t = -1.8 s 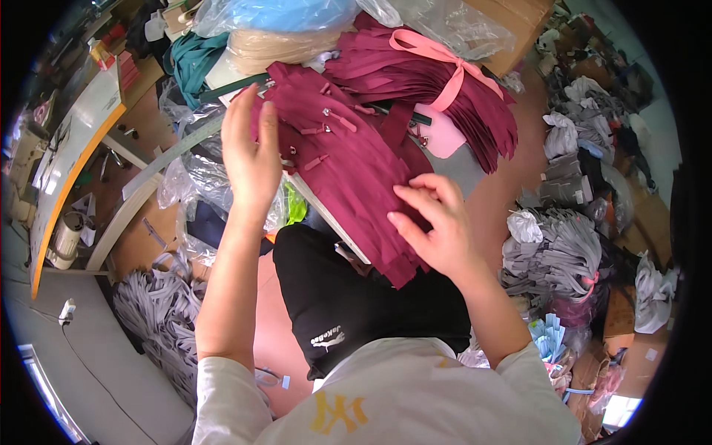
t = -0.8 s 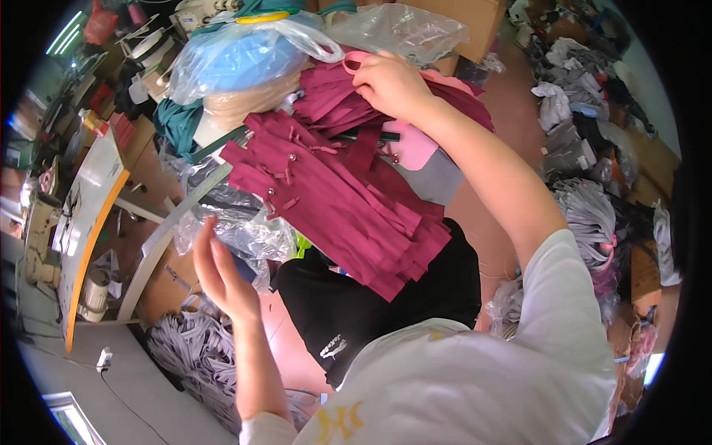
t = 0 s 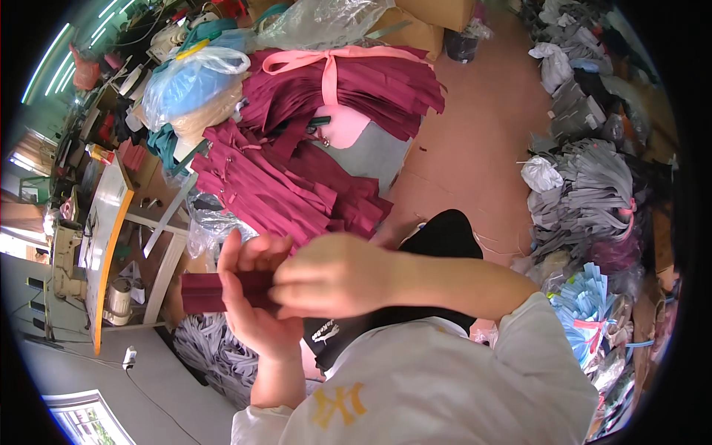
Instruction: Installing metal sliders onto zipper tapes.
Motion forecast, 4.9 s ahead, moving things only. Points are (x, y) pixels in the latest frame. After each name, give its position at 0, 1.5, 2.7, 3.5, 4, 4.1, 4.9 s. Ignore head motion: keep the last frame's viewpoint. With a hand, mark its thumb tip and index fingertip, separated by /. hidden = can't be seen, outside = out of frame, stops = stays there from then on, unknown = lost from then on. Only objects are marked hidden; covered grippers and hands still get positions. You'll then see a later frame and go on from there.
maroon zipper tape: (228, 291) (310, 309) (347, 276) (352, 286) (348, 282) (351, 288) (362, 292)
metal slider with maroon pull: hidden (310, 212) hidden hidden hidden hidden (372, 250)
left hand: (214, 286)/(226, 233) (295, 289)/(308, 283) (333, 280)/(325, 257) (337, 277)/(337, 269) (325, 275)/(331, 262) (333, 275)/(334, 260) (349, 294)/(348, 277)
right hand: (295, 308)/(288, 297) (342, 219)/(321, 211) (355, 264)/(351, 256) (356, 270)/(355, 266) (354, 268)/(352, 258) (355, 268)/(353, 258) (384, 253)/(375, 234)

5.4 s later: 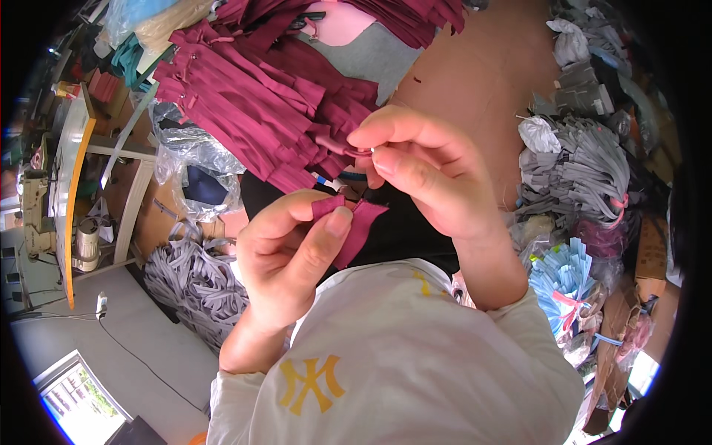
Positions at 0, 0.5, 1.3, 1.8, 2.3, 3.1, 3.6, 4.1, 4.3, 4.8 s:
maroon zipper tape: (355, 227) (339, 228) (346, 221) (346, 218) (325, 186) (308, 206) (315, 202) (306, 210) (305, 209) (309, 205)
metal slider with maroon pull: (363, 151) (380, 158) (343, 185) (336, 192) (302, 167) (283, 162) (283, 167) (281, 186) (283, 188) (294, 194)
left hand: (338, 227)/(338, 205) (317, 220)/(317, 198) (333, 220)/(332, 208) (329, 215)/(328, 206) (315, 205)/(314, 183) (295, 191)/(286, 180) (290, 205)/(276, 156) (273, 208)/(283, 180) (280, 200)/(281, 180) (292, 202)/(292, 189)
right hand: (387, 162)/(365, 142) (402, 152)/(369, 142) (361, 177)/(342, 171) (355, 189)/(333, 178) (347, 188)/(349, 147) (325, 218)/(331, 191) (329, 180)/(337, 168) (319, 188)/(326, 171) (322, 191)/(327, 179) (337, 196)/(340, 192)

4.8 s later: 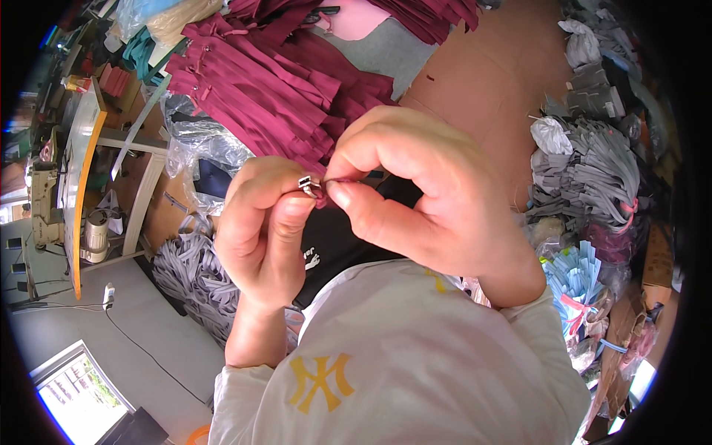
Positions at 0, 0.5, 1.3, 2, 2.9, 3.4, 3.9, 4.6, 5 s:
maroon zipper tape: (324, 196) (329, 201) (328, 208) (322, 181) (349, 214) (349, 225) (350, 219) (355, 208) (350, 219)
metal slider with maroon pull: (308, 185) (310, 194) (313, 196) (314, 210) (321, 212) (325, 228) (331, 224) (365, 247) (356, 207)
left hand: (307, 192)/(307, 180) (306, 209)/(297, 182) (301, 215)/(300, 184) (315, 211)/(308, 195) (321, 216)/(316, 199) (318, 237)/(310, 220) (333, 223)/(321, 205) (350, 248)/(342, 242) (348, 235)/(325, 215)
right hand: (352, 187)/(355, 183) (359, 187)/(358, 179) (358, 192)/(357, 188) (363, 206)/(354, 194) (369, 239)/(379, 227) (366, 229)/(392, 237) (366, 222)/(417, 232) (389, 231)/(395, 187) (384, 218)/(383, 166)

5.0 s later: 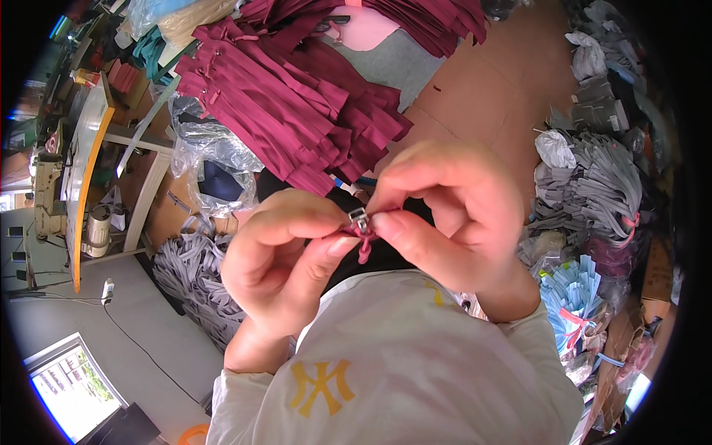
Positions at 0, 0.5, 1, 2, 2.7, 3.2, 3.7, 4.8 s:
maroon zipper tape: (354, 230) (364, 228) (363, 230) (357, 215) (353, 201) (362, 196) (353, 179) (332, 199)
metal slider with maroon pull: (359, 219) (362, 200) (354, 207) (365, 240) (361, 245) (361, 234) (348, 200) (349, 191)
left hand: (351, 246)/(329, 226) (340, 232)/(330, 204) (339, 226)/(332, 216) (346, 236)/(333, 227) (350, 254)/(332, 226) (352, 246)/(341, 238) (326, 222)/(321, 198) (322, 215)/(311, 178)
right hand: (386, 231)/(388, 181) (380, 220)/(371, 181) (369, 218)/(372, 202) (375, 243)/(394, 226) (376, 248)/(380, 217) (378, 235)/(388, 223) (379, 205)/(375, 187) (385, 187)/(367, 174)

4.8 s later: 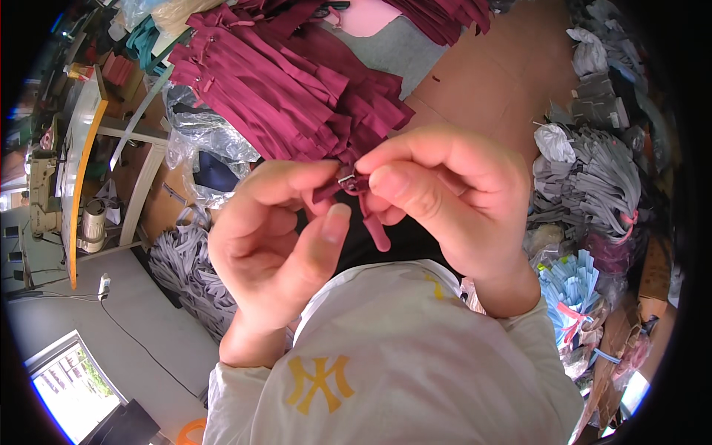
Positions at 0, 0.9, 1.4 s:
maroon zipper tape: (332, 189) (336, 197) (336, 208)
metal slider with maroon pull: (350, 181) (323, 156) (323, 157)
left hand: (321, 206)/(310, 167) (282, 169)/(294, 156) (288, 161)/(301, 152)
right hand: (389, 177)/(370, 162) (375, 167)/(357, 151) (366, 175)/(354, 163)

